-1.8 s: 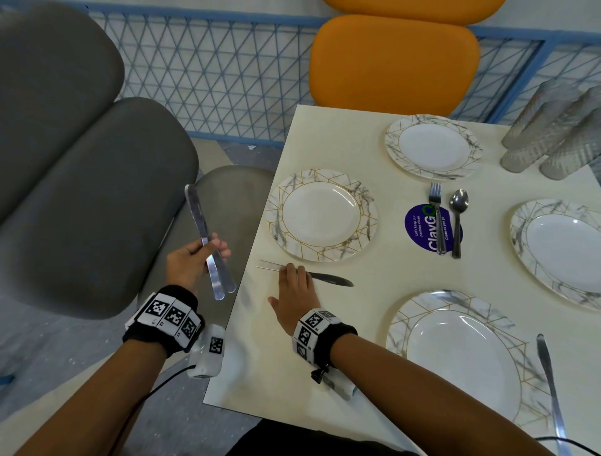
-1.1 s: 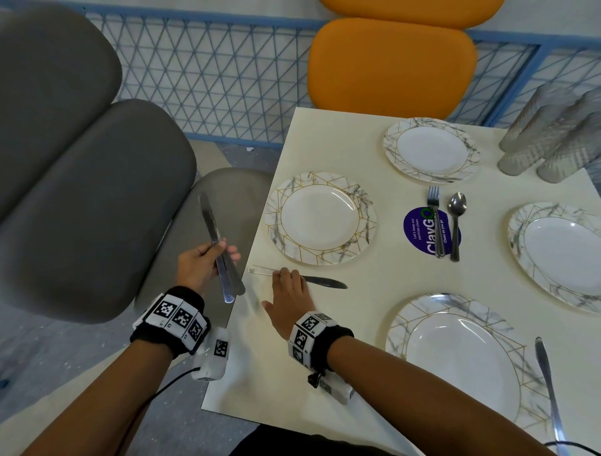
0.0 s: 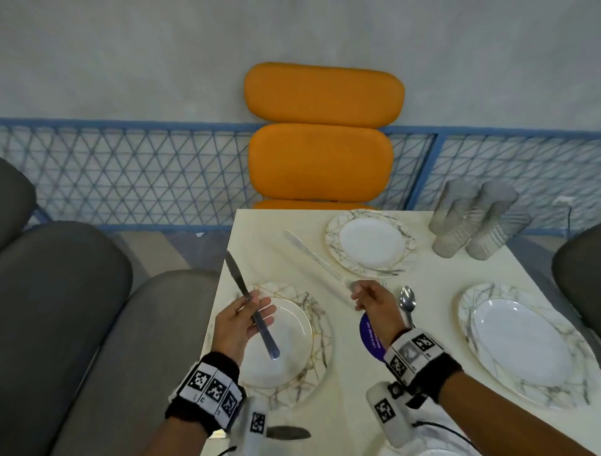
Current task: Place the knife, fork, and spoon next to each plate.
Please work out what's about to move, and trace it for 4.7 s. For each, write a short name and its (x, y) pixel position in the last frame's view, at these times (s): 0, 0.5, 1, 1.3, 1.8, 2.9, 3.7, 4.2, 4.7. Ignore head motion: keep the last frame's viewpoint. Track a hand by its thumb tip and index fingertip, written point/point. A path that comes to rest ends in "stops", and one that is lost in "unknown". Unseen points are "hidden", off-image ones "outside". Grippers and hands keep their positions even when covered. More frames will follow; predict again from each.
silver table knife: (317, 258) (312, 245) (295, 254) (287, 249) (295, 245) (315, 234) stops
silver table knife: (252, 305) (230, 291) (228, 294) (228, 294) (232, 293) (239, 292) (262, 288) (324, 271) (419, 258)
left hand: (256, 300)/(262, 294) (237, 285)/(237, 287) (229, 297)/(236, 289) (228, 300)/(237, 291) (231, 296)/(240, 288) (236, 295)/(245, 289) (258, 289)/(265, 287) (323, 273)/(323, 274) (404, 262)/(409, 264)
right hand: (356, 289)/(352, 290) (330, 208)/(332, 217) (307, 226)/(313, 215) (285, 259)/(276, 246) (293, 258)/(281, 257) (309, 255)/(312, 247) (308, 261)/(308, 248) (334, 279)/(333, 278) (446, 282)/(448, 281)

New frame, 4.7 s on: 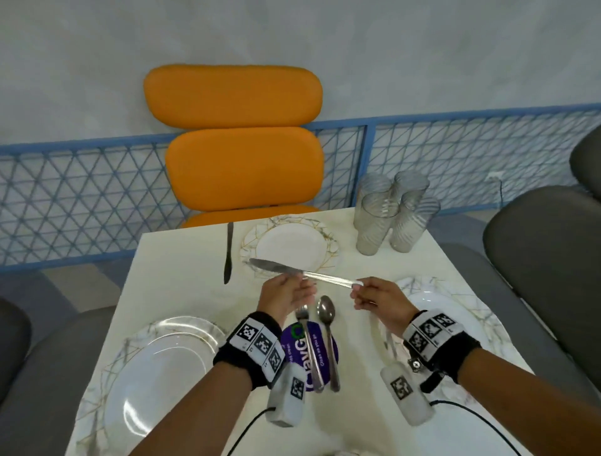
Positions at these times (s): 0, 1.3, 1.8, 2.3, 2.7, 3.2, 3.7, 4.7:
silver table knife: (304, 274) (407, 269) (415, 271) stops
silver spoon: (330, 340) (330, 340) (330, 340) (330, 340) (335, 337) (330, 315) (331, 303) (319, 311)
left hand: (303, 276)/(309, 278) (315, 314)/(322, 313) (314, 330)/(321, 326) (303, 337)/(308, 330) (311, 327)/(317, 327) (333, 317)/(336, 318) (337, 300)/(338, 303) (325, 308)/(327, 313)
right hand: (354, 289)/(353, 289) (406, 269)/(403, 269) (413, 272)/(412, 271) (329, 305)/(330, 294) (337, 301)/(331, 293) (333, 303)/(345, 305) (357, 326)/(361, 329) (436, 252)/(440, 257)

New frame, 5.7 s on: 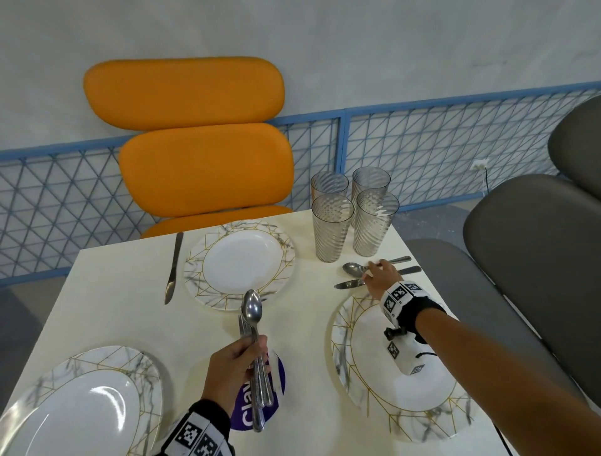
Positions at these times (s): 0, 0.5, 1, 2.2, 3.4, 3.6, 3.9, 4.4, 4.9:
silver spoon: (257, 346) (263, 350) (270, 414) outside outside outside outside outside outside
left hand: (265, 340)/(269, 344) (272, 345)/(270, 358) (285, 401)/(285, 409) outside outside outside outside outside outside
right hand: (365, 272)/(371, 261) (364, 269)/(370, 253) (278, 388)/(284, 404) outside outside outside outside outside outside

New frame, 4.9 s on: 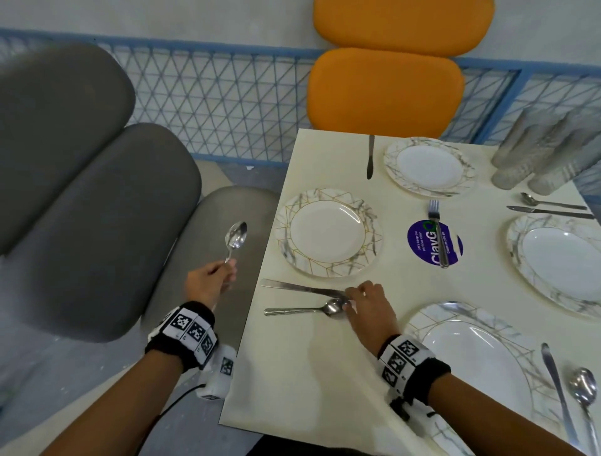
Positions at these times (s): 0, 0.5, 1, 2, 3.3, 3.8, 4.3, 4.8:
silver spoon: (228, 258) (224, 260) (227, 259) (346, 198) (356, 143) (362, 149) stops
left hand: (233, 261)/(232, 262) (230, 260)/(230, 262) (233, 256)/(232, 258) (350, 199)/(352, 204) (347, 157)/(346, 152) (352, 160)/(350, 162) (355, 163)/(351, 164) (357, 156)/(343, 155)
right hand: (346, 304)/(345, 295) (299, 352)/(296, 322) (291, 348)/(290, 319) (371, 227)/(371, 229) (391, 181)/(388, 176) (378, 184)/(371, 179) (380, 191)/(374, 186) (431, 195)/(433, 188)

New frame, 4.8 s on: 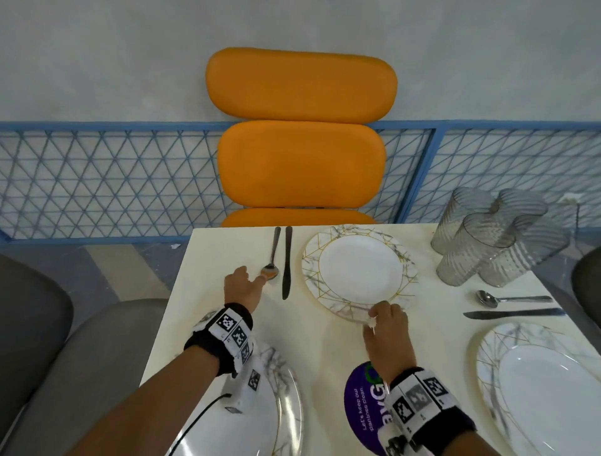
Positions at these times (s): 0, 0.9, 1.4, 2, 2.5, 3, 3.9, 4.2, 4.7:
silver fork: hidden hidden hidden hidden (433, 344) (404, 375) (435, 318) (435, 301) (422, 256)
bunch of silver forks: (377, 354) (358, 358) (356, 378) (392, 362) (350, 345) (331, 343) stops
left hand: (262, 274)/(246, 269) (373, 390)/(386, 405) (378, 422)/(382, 434) (428, 381)/(430, 392) (374, 357)/(380, 365) (353, 351)/(357, 357) (356, 350)/(359, 356) (354, 345)/(357, 352) (351, 340)/(355, 349)
right hand: (367, 325)/(369, 312) (360, 349)/(370, 359) (376, 381)/(385, 375) (418, 358)/(423, 350) (447, 334)/(465, 328) (451, 385)/(457, 368) (440, 343)/(431, 329) (442, 339)/(436, 318) (427, 284)/(425, 268)

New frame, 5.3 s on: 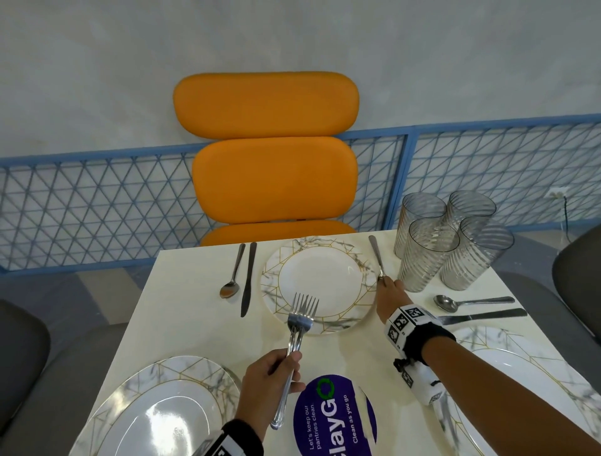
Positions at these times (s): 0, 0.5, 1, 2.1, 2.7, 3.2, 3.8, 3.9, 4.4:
bunch of silver forks: (293, 358) (289, 360) (330, 396) outside outside outside outside outside outside
left hand: (297, 354)/(302, 361) (294, 358)/(298, 364) (339, 393)/(337, 399) outside outside outside outside outside outside
right hand: (384, 293)/(383, 273) (386, 288)/(380, 269) (360, 381)/(352, 380) outside outside outside outside outside outside

